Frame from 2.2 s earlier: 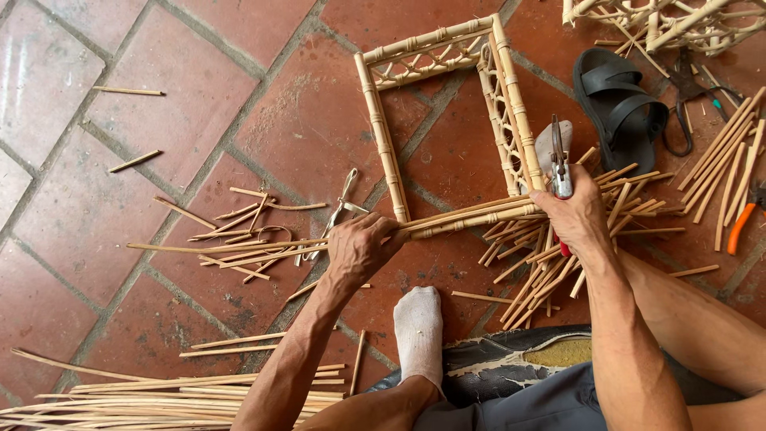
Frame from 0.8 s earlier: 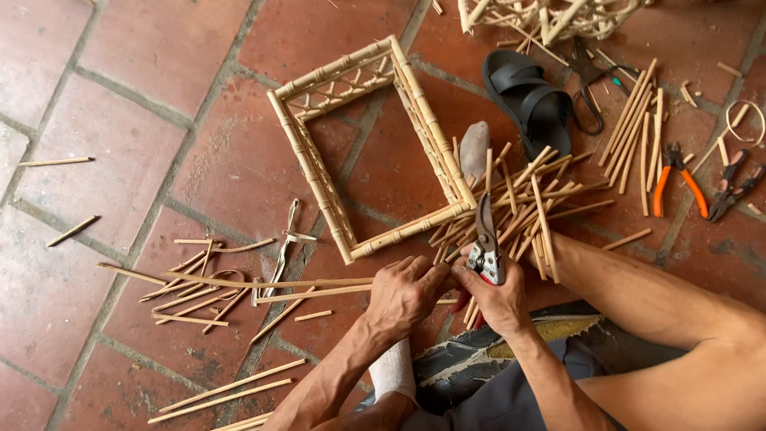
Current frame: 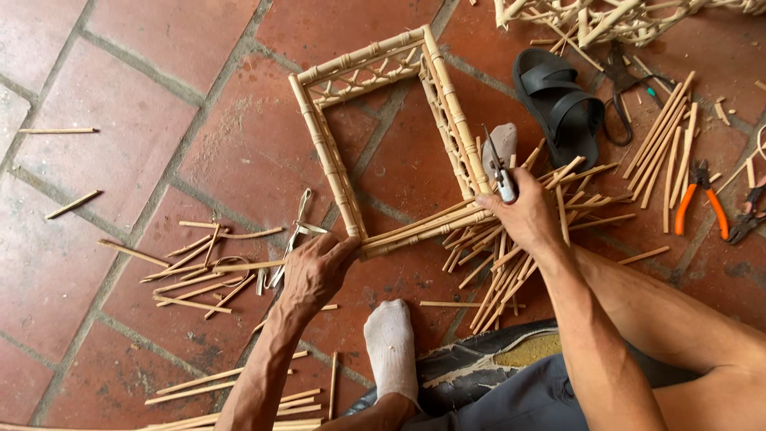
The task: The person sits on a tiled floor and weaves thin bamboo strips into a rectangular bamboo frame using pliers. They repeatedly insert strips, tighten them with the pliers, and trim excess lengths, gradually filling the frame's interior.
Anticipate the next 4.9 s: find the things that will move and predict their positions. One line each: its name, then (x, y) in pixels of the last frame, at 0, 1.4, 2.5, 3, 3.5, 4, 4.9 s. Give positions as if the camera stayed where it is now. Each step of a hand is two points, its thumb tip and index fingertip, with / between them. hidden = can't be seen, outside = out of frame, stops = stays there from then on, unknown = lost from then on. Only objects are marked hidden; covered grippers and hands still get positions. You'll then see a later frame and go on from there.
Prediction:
red-handled pruning shears: (504, 182) (501, 196) (467, 298) (487, 305) (505, 285) (536, 215) (501, 183)
small bunch of thin bamboo strips: (356, 245) (354, 249) (452, 247) (475, 258) (265, 237) (418, 233) (409, 233)
left hand: (355, 251)/(358, 238) (359, 252)/(350, 248) (452, 255)/(443, 254) (485, 266)/(471, 263) (294, 226)/(295, 218) (400, 248)/(401, 240) (358, 252)/(357, 245)
right hand: (480, 198)/(494, 191) (480, 193)/(498, 190) (449, 312)/(458, 284) (468, 307)/(474, 293) (476, 287)/(478, 280) (500, 218)/(509, 214) (476, 202)/(490, 188)

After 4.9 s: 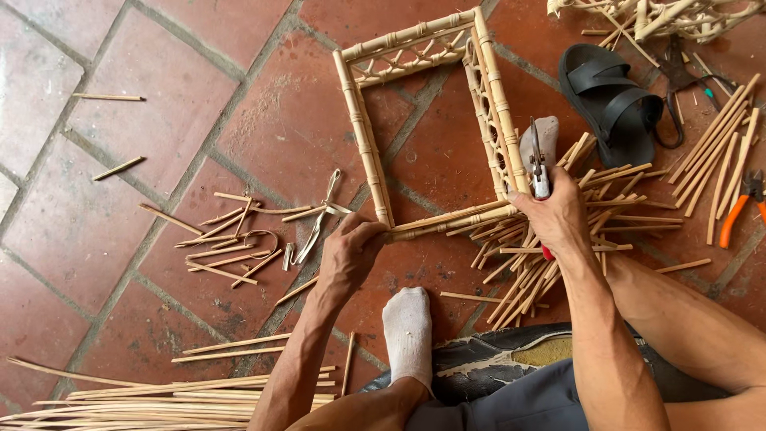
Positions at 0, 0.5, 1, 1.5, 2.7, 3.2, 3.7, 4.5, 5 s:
red-handled pruning shears: (540, 177) (539, 182) (493, 311) (540, 311) (475, 304) (478, 302) (474, 300) (454, 284) (526, 223)
small bunch of thin bamboo strips: (440, 220) (440, 222) (475, 258) hidden hidden hidden hidden hidden hidden
large bundle of long bamboo strips: (162, 406) (162, 406) (162, 406) (162, 406) outside (134, 413) (153, 401) stops
small bunch of long bamboo strips: hidden hidden hidden hidden hidden hidden (132, 354) (176, 341) (266, 282)
left hand: (388, 234)/(387, 227) (389, 238)/(387, 235) (474, 263)/(474, 254) (454, 265)/(455, 259) (231, 419)/(237, 392) (197, 368)/(208, 346) (180, 322)/(185, 311) (288, 293)/(292, 298) (387, 257)/(388, 252)
right hand: (511, 194)/(527, 181) (516, 196)/(534, 187) (473, 309)/(488, 279) (513, 308)/(524, 299) (451, 312)/(465, 299) (455, 310)/(467, 307) (453, 311)/(465, 298) (431, 282)/(443, 258) (494, 221)/(497, 214)

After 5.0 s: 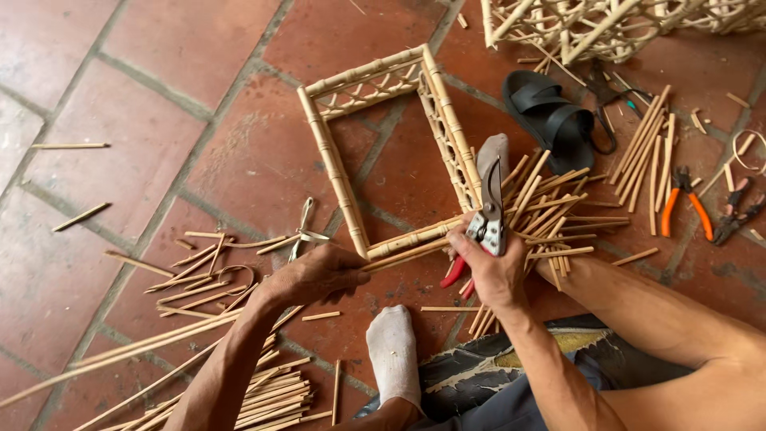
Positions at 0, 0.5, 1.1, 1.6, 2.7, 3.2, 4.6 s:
red-handled pruning shears: (487, 229) (498, 188) (502, 188) (501, 187) (492, 298) (501, 259) (497, 185)
small bunch of long bamboo strips: (245, 311) (275, 273) (249, 280) (247, 285) (357, 270) (290, 299) (267, 273)
left hand: (363, 275)/(364, 270) (356, 250)/(360, 238) (360, 253)/(355, 245) (363, 257)/(356, 251) (487, 258)/(476, 253) (472, 283)/(468, 271) (358, 254)/(356, 249)
right hand: (459, 230)/(462, 224) (472, 199)/(490, 191) (475, 202)/(480, 191) (479, 203)/(494, 202) (475, 301)/(484, 290) (478, 269)/(482, 260) (476, 207)/(485, 194)

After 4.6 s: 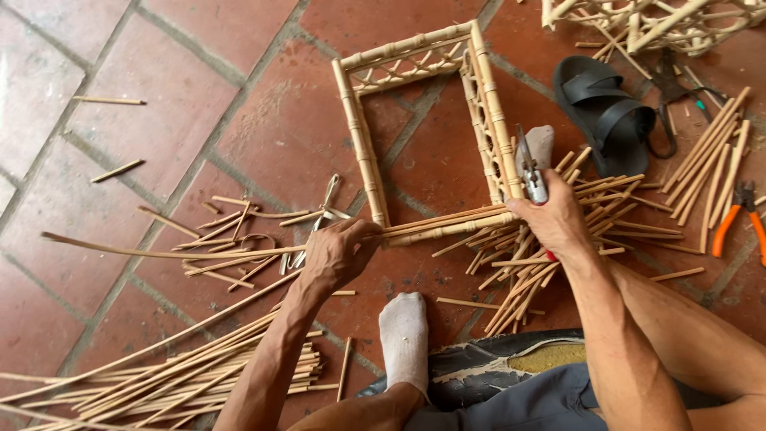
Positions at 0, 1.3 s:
red-handled pruning shears: (534, 182) (503, 296)
small bunch of long bamboo strips: (287, 249) (377, 251)
left hand: (380, 240)/(377, 234) (504, 258)/(494, 251)
right hand: (508, 204)/(519, 191) (482, 301)/(490, 288)

